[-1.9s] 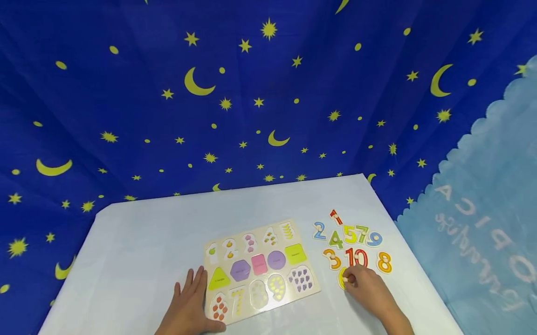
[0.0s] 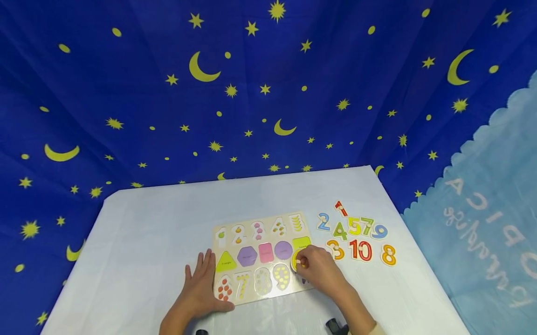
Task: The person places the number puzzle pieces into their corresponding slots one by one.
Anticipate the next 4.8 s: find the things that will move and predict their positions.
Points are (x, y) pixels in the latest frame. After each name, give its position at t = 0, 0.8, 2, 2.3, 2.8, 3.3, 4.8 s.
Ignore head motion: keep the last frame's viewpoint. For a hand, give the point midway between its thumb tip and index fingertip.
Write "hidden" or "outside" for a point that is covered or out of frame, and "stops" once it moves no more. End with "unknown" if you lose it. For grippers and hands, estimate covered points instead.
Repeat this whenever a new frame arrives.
yellow number 6 puzzle piece: (297, 262) (272, 270) (238, 279) (225, 281) (221, 286) stops
right hand: (295, 264) (272, 272) (238, 282) (225, 287) (219, 290) (221, 286) (224, 284)

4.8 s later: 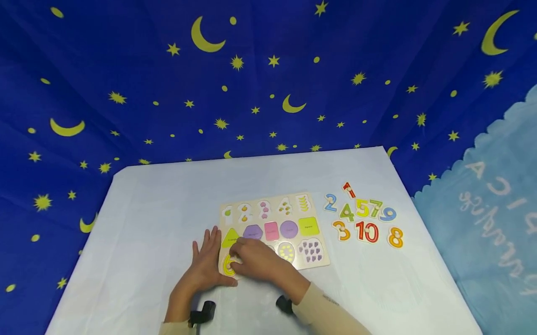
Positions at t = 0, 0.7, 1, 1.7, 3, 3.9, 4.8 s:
orange number 3 puzzle piece: (341, 231) (341, 231) (341, 231) hidden (341, 231) (338, 230) (311, 217)
right hand: (229, 262) (266, 239) (287, 234) (327, 227) (340, 231) (339, 228) (312, 216)

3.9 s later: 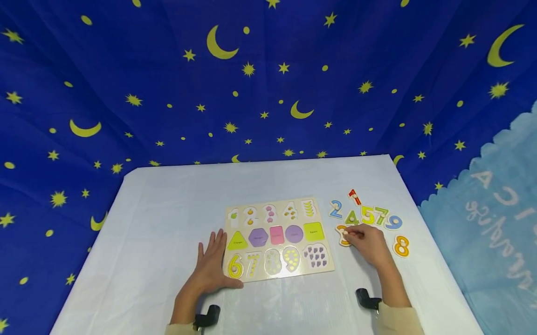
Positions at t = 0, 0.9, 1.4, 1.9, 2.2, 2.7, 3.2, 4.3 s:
orange number 3 puzzle piece: (343, 235) (317, 222) (301, 217) (284, 215) (276, 214) (270, 214) stops
right hand: (345, 233) (318, 220) (301, 215) (283, 212) (276, 211) (269, 212) (269, 213) (307, 209)

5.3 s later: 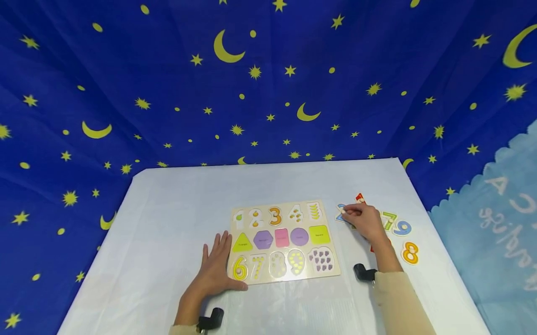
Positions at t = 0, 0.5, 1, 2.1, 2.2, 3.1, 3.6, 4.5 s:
blue number 2 puzzle piece: (341, 213) (342, 213) (342, 213) (322, 210) (318, 211) (294, 212) (278, 213) (261, 215)
right hand: (342, 212) (342, 213) (343, 212) (322, 210) (320, 210) (293, 211) (278, 213) (260, 214)

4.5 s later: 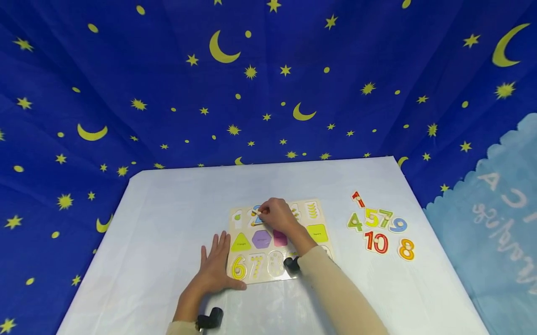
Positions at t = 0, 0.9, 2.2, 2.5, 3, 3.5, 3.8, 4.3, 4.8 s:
right hand: (258, 214) (251, 218) (278, 217) (288, 216) (305, 215) (326, 213) (336, 214) (350, 220) (353, 224)

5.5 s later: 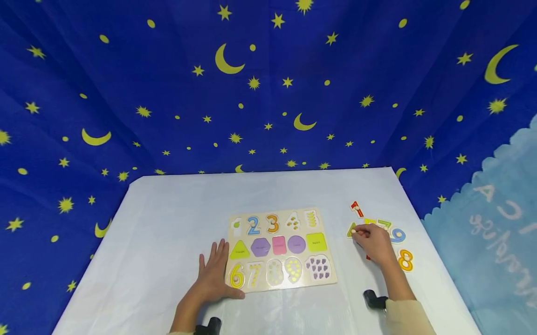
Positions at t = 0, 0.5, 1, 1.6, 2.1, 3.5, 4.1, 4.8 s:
green number 4 puzzle piece: (353, 231) (352, 231) (345, 229) (333, 225) (318, 223) (291, 221) stops
right hand: (353, 232) (352, 232) (345, 229) (332, 226) (317, 223) (290, 221) (291, 221) (304, 223)

